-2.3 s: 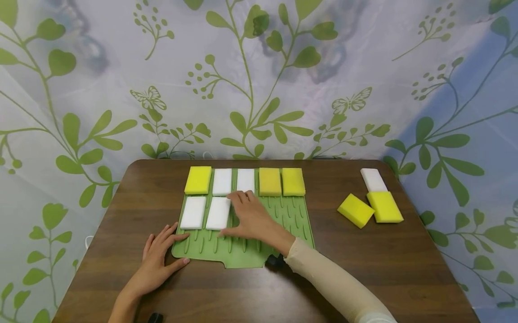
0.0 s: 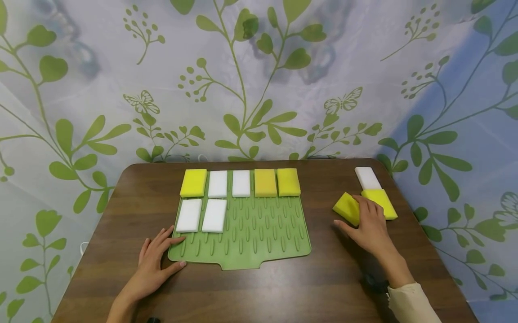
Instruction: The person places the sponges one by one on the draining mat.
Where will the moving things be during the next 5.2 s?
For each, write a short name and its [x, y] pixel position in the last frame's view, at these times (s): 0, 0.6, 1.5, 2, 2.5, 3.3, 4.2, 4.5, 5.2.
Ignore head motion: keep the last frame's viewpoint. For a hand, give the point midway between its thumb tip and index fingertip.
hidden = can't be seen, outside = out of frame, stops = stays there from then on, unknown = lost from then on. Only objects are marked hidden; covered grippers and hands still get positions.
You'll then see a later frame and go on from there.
yellow sponge: [346, 208] [336, 213] [330, 212] [330, 213] [329, 211] [304, 210] [271, 209] [260, 210] [243, 213]
right hand: [350, 210] [342, 212] [333, 214] [336, 215] [335, 213] [309, 212] [276, 211] [265, 212] [247, 213]

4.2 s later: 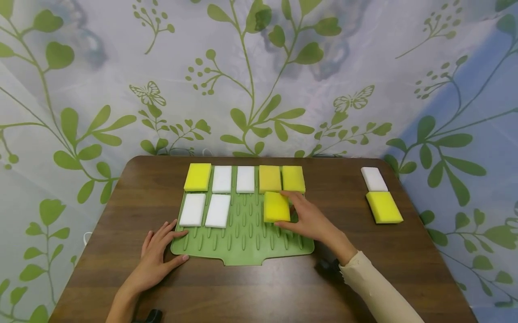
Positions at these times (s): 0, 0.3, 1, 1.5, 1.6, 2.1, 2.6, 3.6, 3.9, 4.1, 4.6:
yellow sponge: [276, 207] [265, 208] [248, 210] stops
right hand: [281, 209] [270, 209] [251, 210] [249, 211] [249, 211] [250, 211] [258, 212] [311, 205] [330, 202] [342, 202] [375, 204]

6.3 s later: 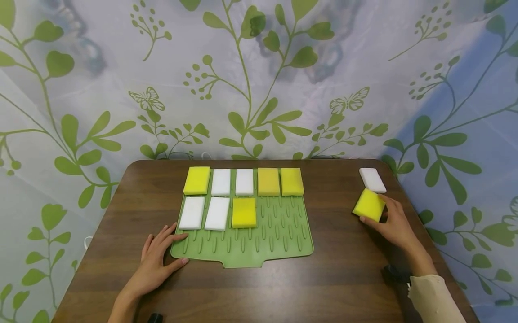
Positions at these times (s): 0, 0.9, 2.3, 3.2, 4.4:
yellow sponge: [369, 205] [351, 208] [294, 212] [275, 211] [274, 212]
right hand: [376, 207] [357, 210] [299, 216] [279, 216] [282, 215]

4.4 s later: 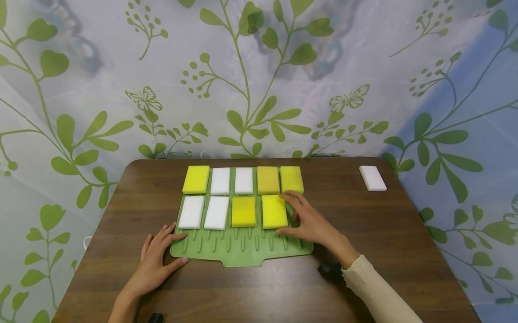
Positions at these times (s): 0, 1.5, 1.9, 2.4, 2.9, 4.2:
white sponge: [373, 178] [368, 176] [360, 176] [361, 176] [358, 179] [310, 211]
right hand: [282, 214] [365, 175] [365, 176] [367, 176] [363, 180] [314, 215]

